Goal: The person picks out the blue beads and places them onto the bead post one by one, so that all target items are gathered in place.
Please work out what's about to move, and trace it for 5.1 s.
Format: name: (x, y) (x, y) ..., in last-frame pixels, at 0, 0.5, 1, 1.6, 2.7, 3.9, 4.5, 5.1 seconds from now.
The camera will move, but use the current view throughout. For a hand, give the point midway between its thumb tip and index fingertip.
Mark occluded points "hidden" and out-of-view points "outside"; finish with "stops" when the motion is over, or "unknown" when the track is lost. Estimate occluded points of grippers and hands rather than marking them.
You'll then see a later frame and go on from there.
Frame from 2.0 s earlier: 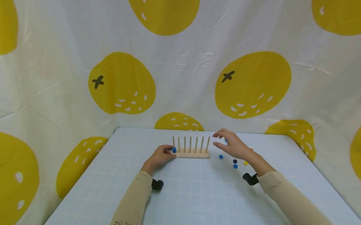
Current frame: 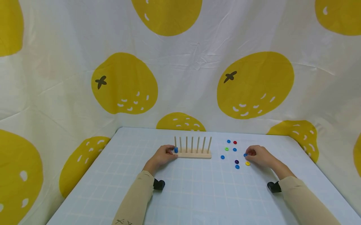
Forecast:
blue bead: (245, 155) (244, 155) (233, 147) (221, 144) (200, 139) (180, 135) (175, 136) (175, 138)
right hand: (247, 158) (245, 157) (233, 149) (221, 146) (200, 142) (178, 137) (174, 138) (173, 140)

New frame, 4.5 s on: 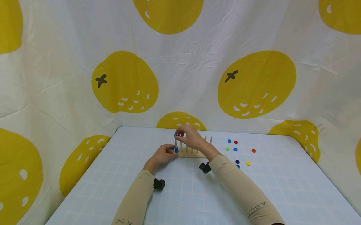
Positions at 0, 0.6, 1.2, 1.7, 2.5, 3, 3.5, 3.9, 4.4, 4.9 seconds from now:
blue bead: (175, 135) (175, 137) (176, 138) (176, 147) stops
right hand: (174, 137) (174, 139) (174, 140) (184, 138) (218, 139) (235, 145) (238, 151) (236, 151) (235, 152) (234, 148)

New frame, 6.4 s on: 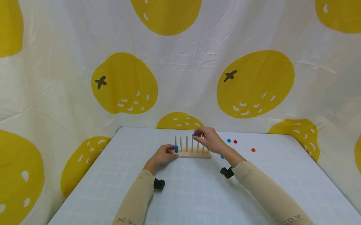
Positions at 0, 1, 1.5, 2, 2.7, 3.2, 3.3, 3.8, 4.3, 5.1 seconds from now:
blue bead: (193, 135) (177, 134) (175, 138) (176, 145) stops
right hand: (192, 138) (175, 137) (174, 140) (174, 139) (191, 135) (216, 134) (221, 133) (231, 137) (231, 141) (230, 143)

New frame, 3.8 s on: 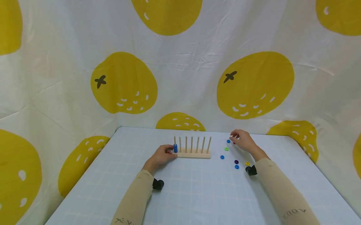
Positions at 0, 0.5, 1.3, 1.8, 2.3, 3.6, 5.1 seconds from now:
blue bead: (228, 141) (228, 141) (228, 142) (231, 138) (234, 136) (216, 137) (177, 134)
right hand: (231, 137) (230, 142) (229, 144) (231, 140) (234, 138) (216, 139) (175, 136)

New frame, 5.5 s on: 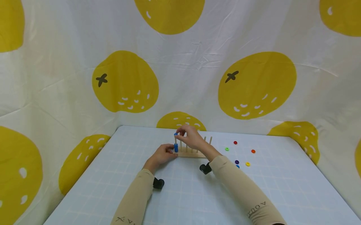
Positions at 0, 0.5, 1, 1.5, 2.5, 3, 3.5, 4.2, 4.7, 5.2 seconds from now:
blue bead: (176, 134) (176, 135) (175, 138) (176, 144) stops
blue bead: (238, 166) (238, 166) (238, 166) (238, 166) (238, 166) (238, 166) (237, 167) (233, 165) (223, 155) (211, 149)
right hand: (175, 136) (175, 137) (174, 139) (178, 137) (224, 151) (235, 161) (237, 169) (233, 168) (222, 158) (209, 152)

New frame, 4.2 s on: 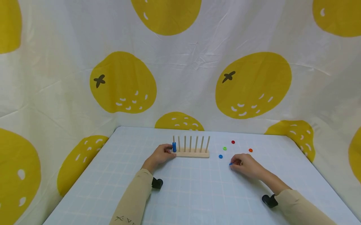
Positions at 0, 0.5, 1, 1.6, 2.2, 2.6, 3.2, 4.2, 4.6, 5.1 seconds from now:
blue bead: (231, 164) (220, 154) (208, 148) (192, 137) (178, 134) (174, 134) (173, 138) (174, 142) stops
right hand: (231, 167) (220, 157) (207, 151) (191, 140) (176, 137) (173, 137) (172, 140) (178, 139) (189, 139) (207, 142)

